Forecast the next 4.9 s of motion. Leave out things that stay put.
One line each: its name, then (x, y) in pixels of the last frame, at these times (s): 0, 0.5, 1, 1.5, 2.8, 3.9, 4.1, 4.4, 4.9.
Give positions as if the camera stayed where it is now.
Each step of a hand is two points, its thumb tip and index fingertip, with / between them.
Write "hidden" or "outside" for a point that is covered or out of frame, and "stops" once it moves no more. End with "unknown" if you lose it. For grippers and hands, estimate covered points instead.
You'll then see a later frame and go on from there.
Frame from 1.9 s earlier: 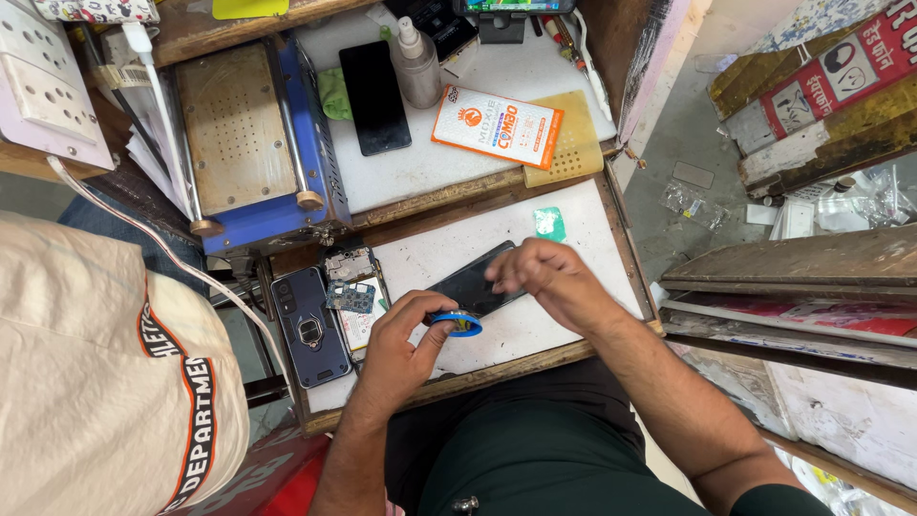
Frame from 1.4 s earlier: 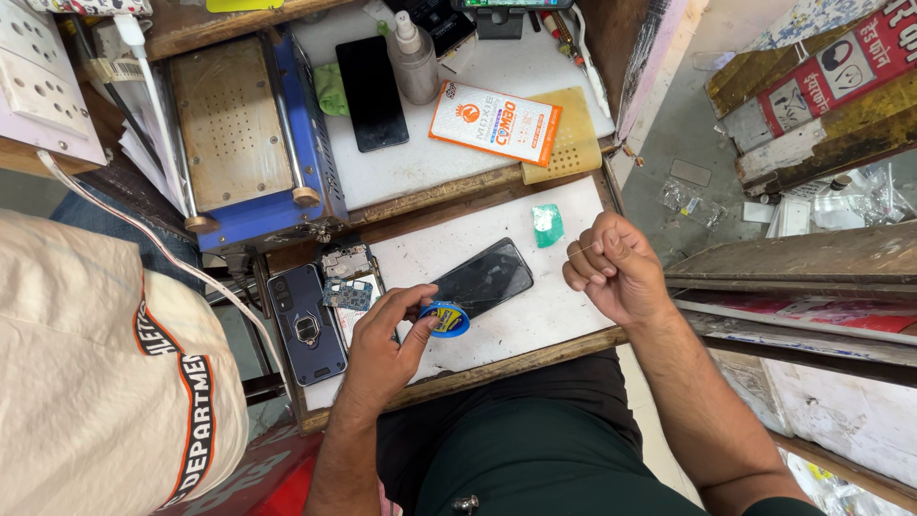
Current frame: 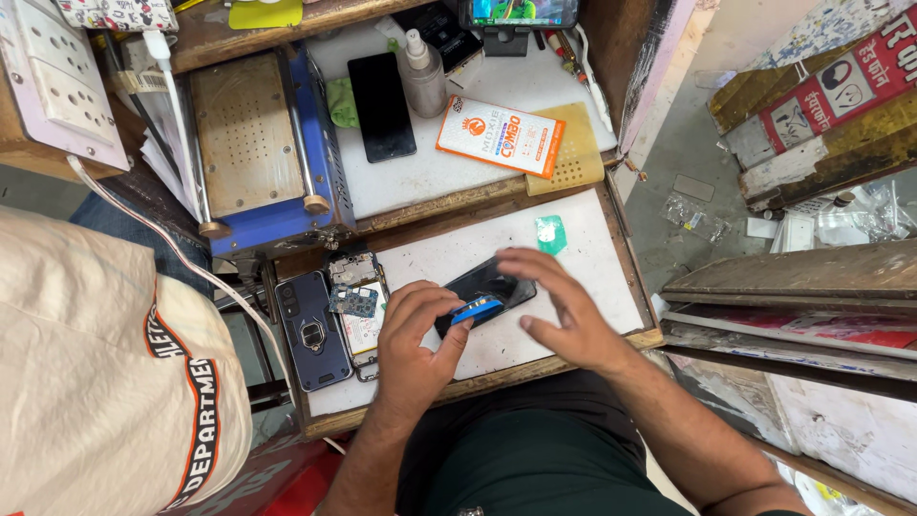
blue wire spool: (477, 311) (462, 323) (423, 306) (439, 301) (451, 305) (398, 287) (391, 281) (405, 282) (399, 289)
left hand: (470, 321)/(461, 304) (454, 333)/(450, 314) (425, 314)/(421, 293) (426, 312)/(433, 296) (452, 315)/(448, 312) (390, 299)/(394, 299) (380, 294)/(390, 291) (400, 297)/(403, 296) (407, 306)/(406, 302)
right hand: (517, 323)/(500, 272) (541, 282)/(538, 290) (591, 268)/(582, 276) (566, 260)/(560, 262) (472, 300)/(474, 284) (511, 289)/(509, 298) (526, 296)/(521, 304) (516, 284)/(515, 267) (493, 279)/(492, 274)

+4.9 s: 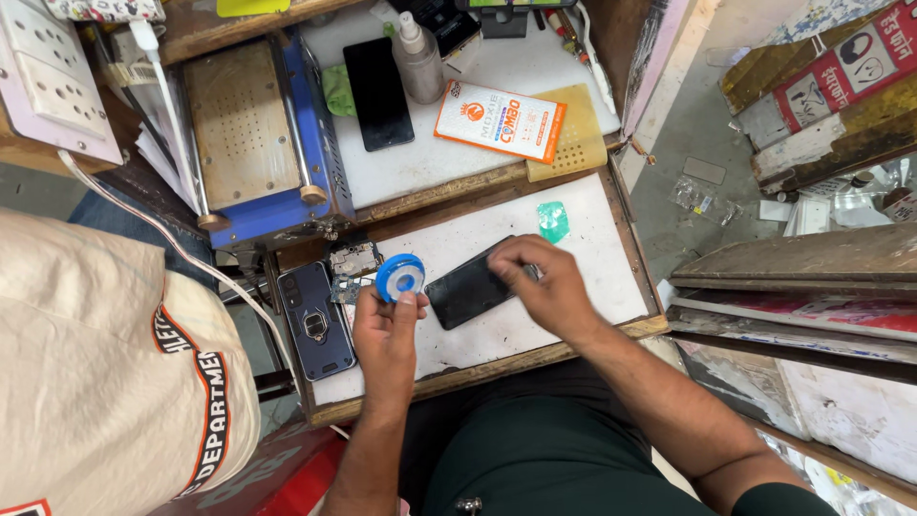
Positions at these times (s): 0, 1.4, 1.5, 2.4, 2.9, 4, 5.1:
blue wire spool: (401, 278) (388, 278) (387, 276) (370, 285) (350, 284) (349, 297) (391, 278)
left hand: (410, 295)/(409, 291) (381, 293)/(375, 279) (380, 292)/(372, 277) (366, 280)/(355, 265) (348, 275)/(343, 264) (346, 289)/(337, 274) (389, 273)/(374, 257)
right hand: (495, 267)/(494, 262) (598, 245)/(591, 264) (591, 255)/(587, 271) (672, 275)/(659, 289) (706, 240)/(697, 255) (796, 207)/(775, 231) (694, 206)/(673, 238)

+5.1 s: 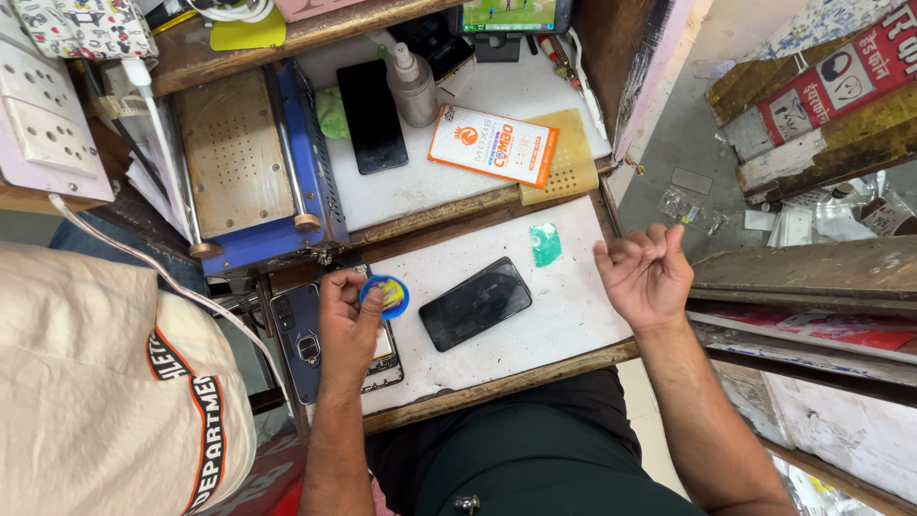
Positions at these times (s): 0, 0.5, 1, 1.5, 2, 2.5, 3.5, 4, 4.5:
blue wire spool: (384, 297) (403, 278) (432, 271) (428, 271) (432, 268) (436, 272) (428, 263) stops
left hand: (382, 292)/(367, 276) (401, 275)/(401, 254) (425, 268)/(436, 257) (452, 263)/(433, 262) (454, 261)/(437, 262) (458, 264)/(441, 266) (440, 275)/(455, 276) stops
right hand: (682, 227)/(662, 258) (551, 282)/(552, 286) (569, 255)/(550, 247) (509, 321)/(514, 262) (511, 322)/(516, 260) (511, 322)/(519, 273) (513, 311)/(519, 272) (513, 309)/(530, 281) (512, 306)/(534, 283)

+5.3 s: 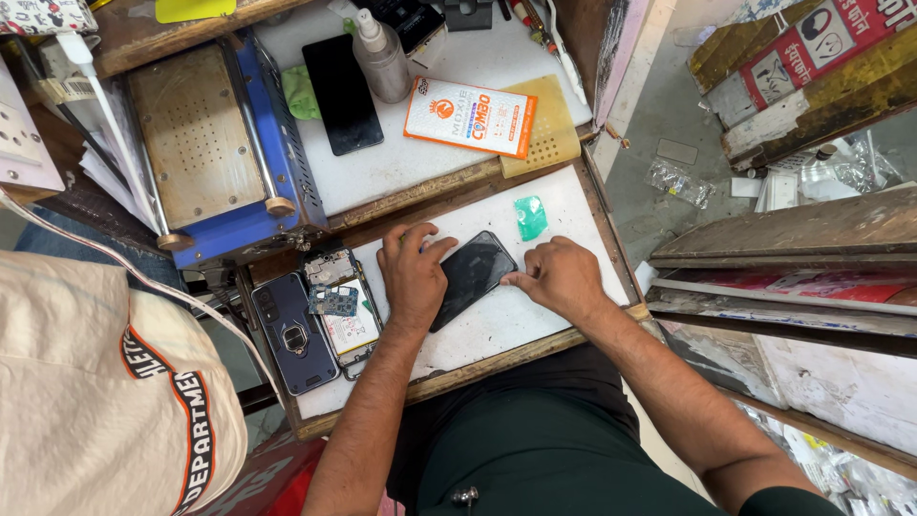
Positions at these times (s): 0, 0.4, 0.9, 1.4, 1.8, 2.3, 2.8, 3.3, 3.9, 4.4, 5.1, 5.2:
blue wire spool: (411, 243) (408, 244) (404, 245) (405, 245) (405, 243) (402, 244) (402, 250) hidden hidden (384, 257) stops
left hand: (431, 253)/(453, 248) (430, 259)/(441, 263) (431, 257)/(442, 264) (432, 259)/(446, 262) (429, 259)/(452, 254) (426, 261)/(445, 256) (432, 264)/(444, 261) (420, 265)/(436, 255) (415, 252)/(413, 239) (494, 288)/(468, 234) (482, 290)/(455, 247) (444, 286)/(422, 255)
right hand: (502, 284)/(534, 279) (504, 286)/(530, 269) (505, 288)/(535, 274) (505, 286)/(543, 282) (502, 284)/(543, 287) (503, 285)/(543, 286) (503, 283)/(546, 280) (500, 283)/(540, 284) (507, 279)/(541, 282) (525, 276)/(543, 289) (698, 229)/(689, 230) (777, 186)/(762, 180)

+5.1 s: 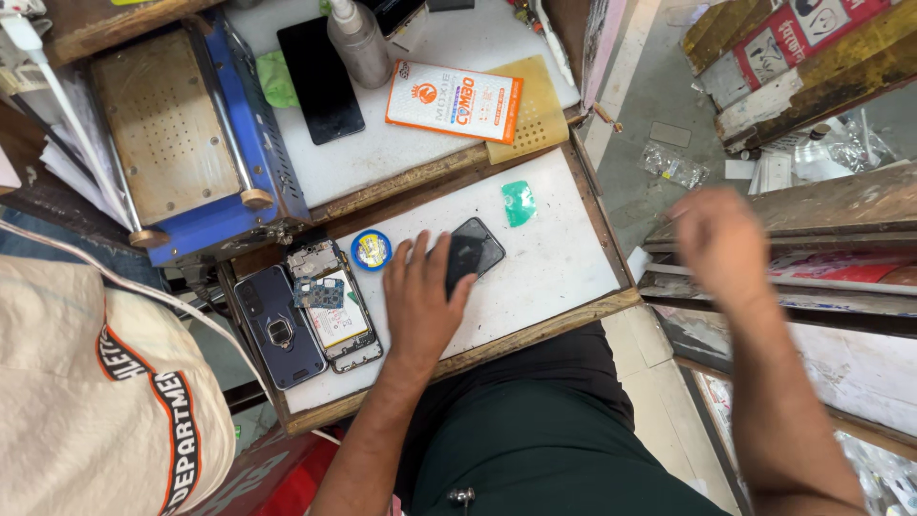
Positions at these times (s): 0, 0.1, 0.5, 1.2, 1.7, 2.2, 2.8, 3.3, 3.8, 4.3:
blue wire spool: (371, 249) (371, 249) (371, 249) (378, 253) (399, 275) (411, 273) (425, 278) (442, 292) stops
left hand: (473, 280)/(444, 237) (434, 276)/(410, 245) (364, 278)/(349, 258) (393, 260)/(358, 233) (401, 281)/(392, 262) (407, 277)/(400, 263) (416, 282)/(410, 269) (437, 293)/(425, 274) (438, 297)/(419, 266) (437, 298)/(422, 259)
right hand: (690, 212)/(681, 213) (770, 167)/(755, 161) (824, 119)/(833, 97) (608, 238)/(609, 224) (748, 193)/(742, 181) (715, 196)/(719, 177) (468, 260)/(466, 262) (562, 246)/(550, 245) (525, 253)/(524, 225) (463, 317)/(467, 309)

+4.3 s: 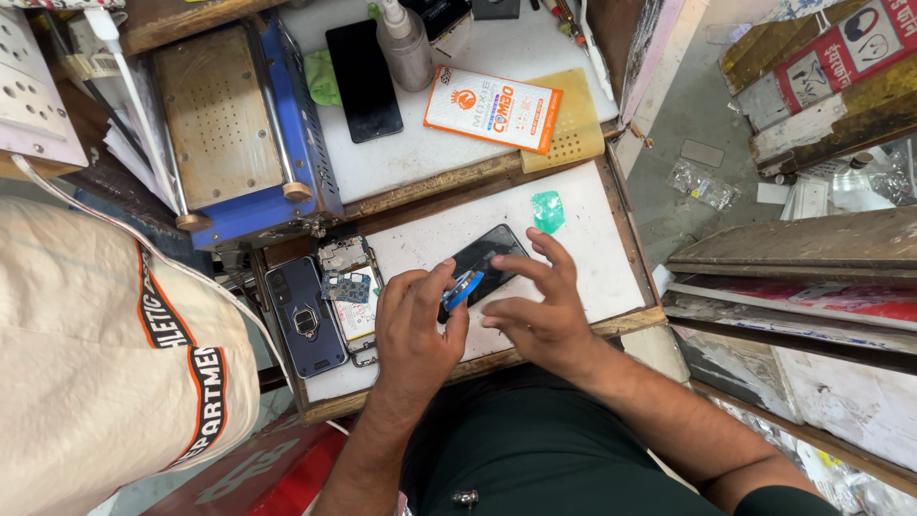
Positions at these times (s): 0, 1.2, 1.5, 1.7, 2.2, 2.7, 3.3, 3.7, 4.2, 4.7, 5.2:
blue wire spool: (463, 290) (452, 279) (457, 288) (448, 295) (464, 292) (460, 288) (476, 302) (465, 298) (438, 259) (444, 229) (444, 226)
left hand: (458, 300)/(448, 261) (446, 300)/(442, 274) (448, 302)/(437, 285) (438, 298)/(437, 273) (449, 298)/(459, 277) (449, 299)/(448, 273) (466, 309)/(472, 284) (469, 310)/(473, 277) (430, 255)/(449, 248) (460, 243)/(465, 230) (460, 251)/(476, 228)
right hand: (483, 322)/(487, 314) (609, 252)/(608, 263) (525, 306)/(523, 302) (547, 294)/(544, 312) (608, 254)/(588, 278) (523, 287)/(517, 279) (537, 276)/(576, 294) (589, 248)/(586, 277) (538, 231)/(528, 234) (519, 227)/(536, 228) (518, 231)/(538, 234)

